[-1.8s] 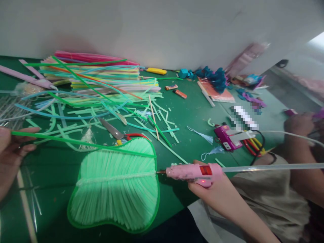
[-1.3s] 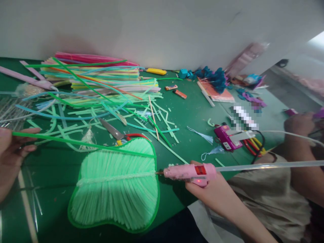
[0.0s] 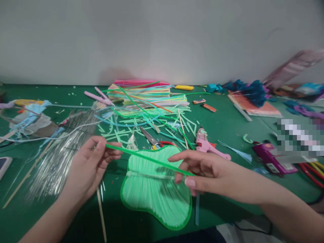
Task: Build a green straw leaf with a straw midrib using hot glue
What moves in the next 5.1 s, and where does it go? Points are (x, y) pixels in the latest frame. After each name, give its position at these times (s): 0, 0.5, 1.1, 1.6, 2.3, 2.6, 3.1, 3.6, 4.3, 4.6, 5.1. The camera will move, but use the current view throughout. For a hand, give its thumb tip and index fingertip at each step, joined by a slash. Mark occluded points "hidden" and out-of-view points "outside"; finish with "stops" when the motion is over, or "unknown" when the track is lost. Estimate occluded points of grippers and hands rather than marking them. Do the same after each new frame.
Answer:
long dark green fuzzy stem: (151, 159) (170, 179) (173, 186) (166, 179) (160, 179) (163, 178) (163, 178) (161, 177) stops
left hand: (109, 143)/(106, 145) (128, 177)/(129, 178) (127, 180)/(128, 183) (118, 170)/(122, 169) (124, 174)/(128, 177) (124, 174)/(128, 174) (114, 170)/(123, 166) (125, 174)/(128, 169) (124, 171)/(128, 172) (122, 172)/(125, 169) (119, 175)/(127, 172)
right hand: (186, 177)/(170, 165) (190, 184)/(185, 184) (188, 189)/(180, 186) (174, 181)/(169, 181) (169, 182)/(161, 179) (174, 182)/(167, 181) (172, 181)/(165, 179) stops

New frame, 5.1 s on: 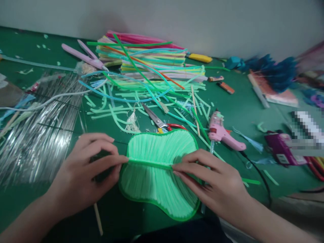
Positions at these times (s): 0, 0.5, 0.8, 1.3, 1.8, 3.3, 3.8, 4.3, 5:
long dark green fuzzy stem: (170, 167) (170, 168) (169, 168) (183, 166) (190, 166) (192, 166) (193, 167) (191, 166) (143, 161)
right hand: (181, 172)/(173, 168) (181, 173)/(174, 170) (180, 172)/(172, 169) (197, 171)/(189, 166) (220, 170)/(207, 169) (219, 170)/(205, 169) (218, 170)/(205, 169) (218, 174)/(207, 167) (154, 164)/(147, 162)

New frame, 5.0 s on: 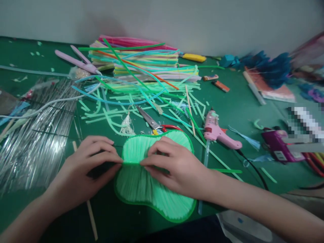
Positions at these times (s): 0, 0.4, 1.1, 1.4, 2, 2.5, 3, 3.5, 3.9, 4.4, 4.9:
long dark green fuzzy stem: (138, 164) (137, 165) (181, 170) (191, 173) (196, 172) stops
left hand: (116, 161)/(121, 162) (117, 160)/(119, 162) (126, 184)/(132, 156) (165, 202)/(151, 166) (168, 197)/(152, 162) (173, 198)/(162, 163) (183, 203)/(170, 165) (184, 202)/(170, 165) (203, 206)/(186, 163) (200, 203)/(187, 164) (179, 205)/(167, 168)
right hand: (148, 166)/(141, 165) (147, 167)/(141, 167) (192, 166)/(179, 160) (215, 188)/(208, 177) (214, 182)/(210, 173) (210, 174)/(202, 169) (209, 173)/(199, 171) (211, 173)/(200, 172) (213, 175)/(205, 171) (214, 175)/(205, 171) (212, 174)/(201, 172)

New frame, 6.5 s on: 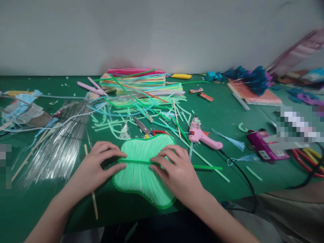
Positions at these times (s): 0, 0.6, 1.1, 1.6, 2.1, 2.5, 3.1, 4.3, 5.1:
long dark green fuzzy stem: (148, 163) (155, 163) (141, 162) (168, 166) (169, 165) (170, 164) (164, 165) (171, 164) (175, 163)
left hand: (125, 164)/(125, 156) (111, 153)/(106, 151) (67, 152)/(70, 153) (69, 177)/(77, 187) (113, 167)/(109, 149) (118, 166)/(114, 148) (108, 166)/(105, 152) (148, 161)/(152, 147) (149, 162)/(152, 147)
right hand: (153, 164)/(152, 161) (160, 164)/(158, 157) (146, 167)/(143, 160) (122, 161)/(124, 161) (123, 163)/(125, 161) (126, 164)/(127, 159) (176, 143)/(170, 145) (177, 165)/(174, 160) (191, 164)/(187, 156)

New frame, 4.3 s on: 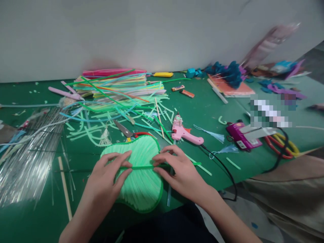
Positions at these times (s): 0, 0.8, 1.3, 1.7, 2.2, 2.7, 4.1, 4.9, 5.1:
left hand: (129, 167)/(132, 151) (129, 168)/(132, 151) (124, 171)/(121, 153) (106, 171)/(109, 161) (102, 172)/(104, 165) (92, 172)/(94, 168) unknown
right hand: (158, 167)/(154, 163) (171, 164)/(167, 157) (179, 157)/(174, 156) (177, 162)/(175, 161) (163, 167)/(160, 167) (158, 170)/(153, 168) (158, 171)/(153, 160) (161, 217)/(159, 208) (162, 215)/(162, 210)

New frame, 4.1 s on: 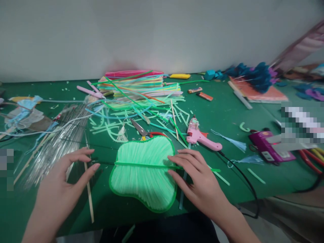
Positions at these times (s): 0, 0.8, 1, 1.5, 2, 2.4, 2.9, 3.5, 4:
long dark green fuzzy stem: (165, 167) (167, 165) (172, 165) (178, 97) (140, 117) (128, 122) (121, 121) (117, 118) (110, 118)
light green leaf with dark green rim: (145, 172) (146, 167) (148, 166) (164, 120) (142, 134) (132, 138) (128, 132) (126, 131) (120, 130)
right hand: (173, 171)/(168, 160) (177, 216)/(172, 208) (177, 215)/(175, 210) (202, 128)/(187, 127) (175, 105)/(163, 111) (149, 144)/(151, 133) (148, 149)/(150, 137) (135, 159)/(137, 164) (124, 194)/(127, 178)

